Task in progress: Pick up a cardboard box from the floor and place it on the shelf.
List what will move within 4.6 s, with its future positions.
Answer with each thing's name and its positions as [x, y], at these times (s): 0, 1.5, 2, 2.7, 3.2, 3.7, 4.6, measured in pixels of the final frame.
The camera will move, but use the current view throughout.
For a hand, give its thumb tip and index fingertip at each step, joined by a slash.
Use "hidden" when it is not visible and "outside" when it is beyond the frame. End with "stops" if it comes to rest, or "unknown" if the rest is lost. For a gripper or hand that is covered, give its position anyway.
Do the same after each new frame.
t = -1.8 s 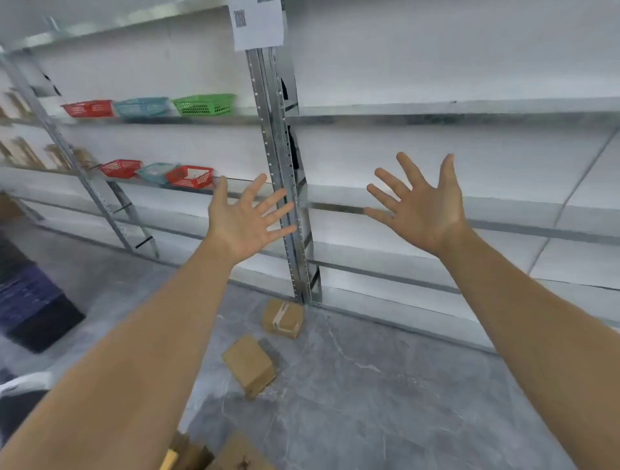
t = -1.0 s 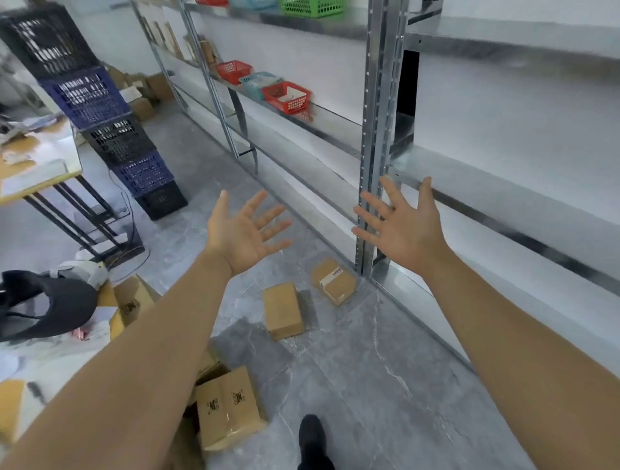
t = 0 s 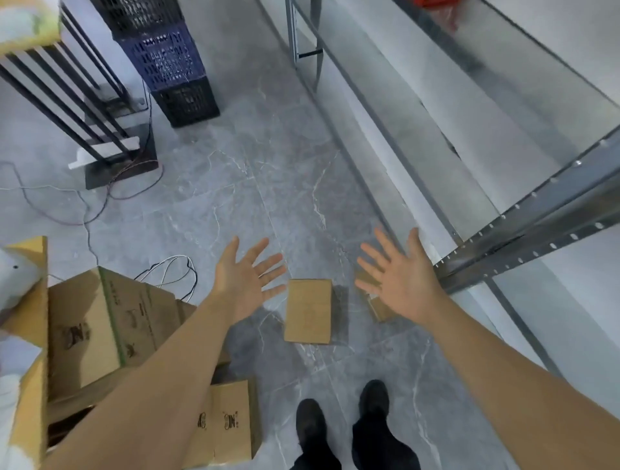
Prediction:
cardboard box marked 7786: [309, 311] [307, 306] [333, 255] [350, 150] [362, 132] [342, 93] [389, 113]
left hand: [240, 236]/[271, 239] [290, 294]/[299, 305] [297, 266]/[304, 258] [294, 120]/[273, 98] [310, 111]/[269, 32] [241, 75]/[233, 71] [274, 133]/outside
right hand: [411, 224]/[372, 229] [332, 294]/[322, 300] [358, 246]/[357, 238] [464, 110]/[471, 40] [455, 93]/[435, 32] [544, 34]/outside outside

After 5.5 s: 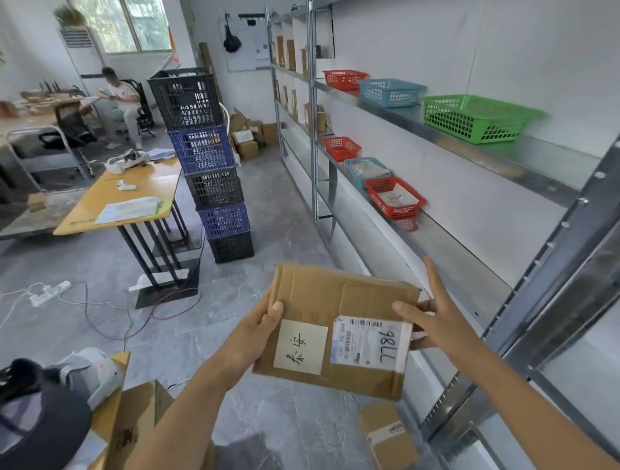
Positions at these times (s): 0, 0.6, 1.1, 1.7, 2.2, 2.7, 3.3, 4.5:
cardboard box marked 7786: [338, 330] [348, 295] [413, 277] outside hidden hidden hidden hidden
left hand: [278, 298]/[284, 282] [319, 292]/[307, 265] [380, 282]/[372, 254] [614, 406]/outside unknown
right hand: [394, 308]/[420, 258] [398, 308]/[400, 278] [479, 314]/[492, 281] outside unknown

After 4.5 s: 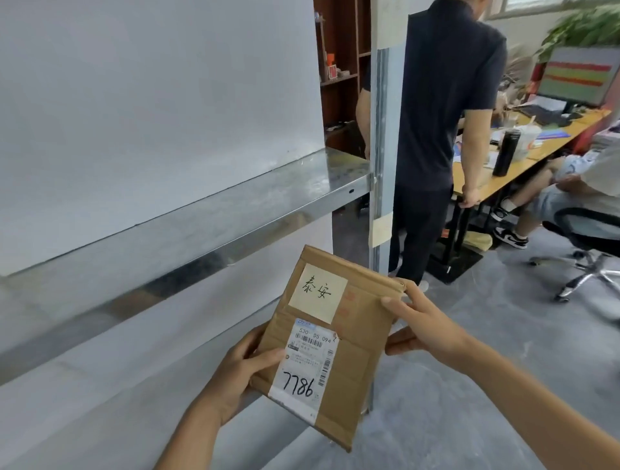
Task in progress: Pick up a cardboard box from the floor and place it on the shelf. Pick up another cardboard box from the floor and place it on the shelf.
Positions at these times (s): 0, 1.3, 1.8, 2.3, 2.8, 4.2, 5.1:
cardboard box marked 7786: [327, 344] [308, 307] [307, 296] [307, 296] hidden hidden hidden
left hand: [287, 351]/[284, 327] [277, 288]/[277, 280] [184, 359]/[202, 345] outside unknown
right hand: [380, 295]/[379, 284] [348, 284]/[346, 268] [359, 275]/[350, 263] [120, 452]/[87, 460] unknown

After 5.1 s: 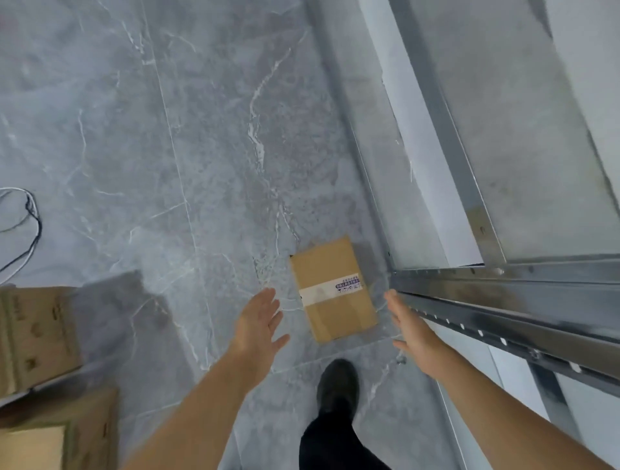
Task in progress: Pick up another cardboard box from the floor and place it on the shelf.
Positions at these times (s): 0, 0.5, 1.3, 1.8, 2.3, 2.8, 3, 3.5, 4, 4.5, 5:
cardboard box with white tape strip: [333, 290] [334, 291] outside hidden hidden hidden hidden hidden hidden hidden hidden
left hand: [261, 291]/[270, 288] [303, 287]/[304, 298] unknown
right hand: [388, 289]/[387, 292] [371, 280]/[365, 287] unknown

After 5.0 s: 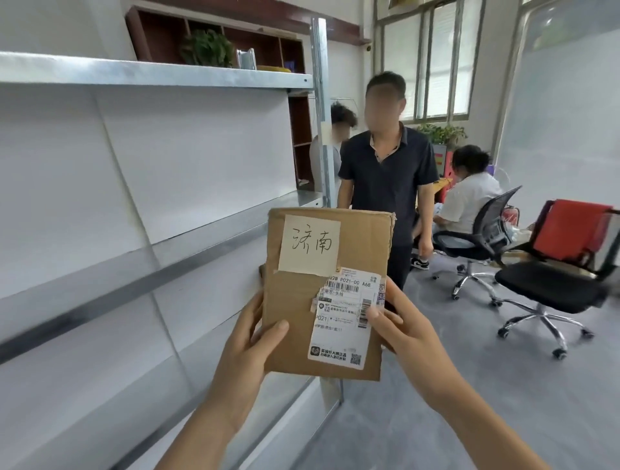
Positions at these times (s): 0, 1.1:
cardboard box with white tape strip: [325, 293] [295, 152]
left hand: [285, 325]/[276, 288] [255, 152]/[246, 148]
right hand: [370, 311]/[367, 272] [324, 141]/[327, 144]

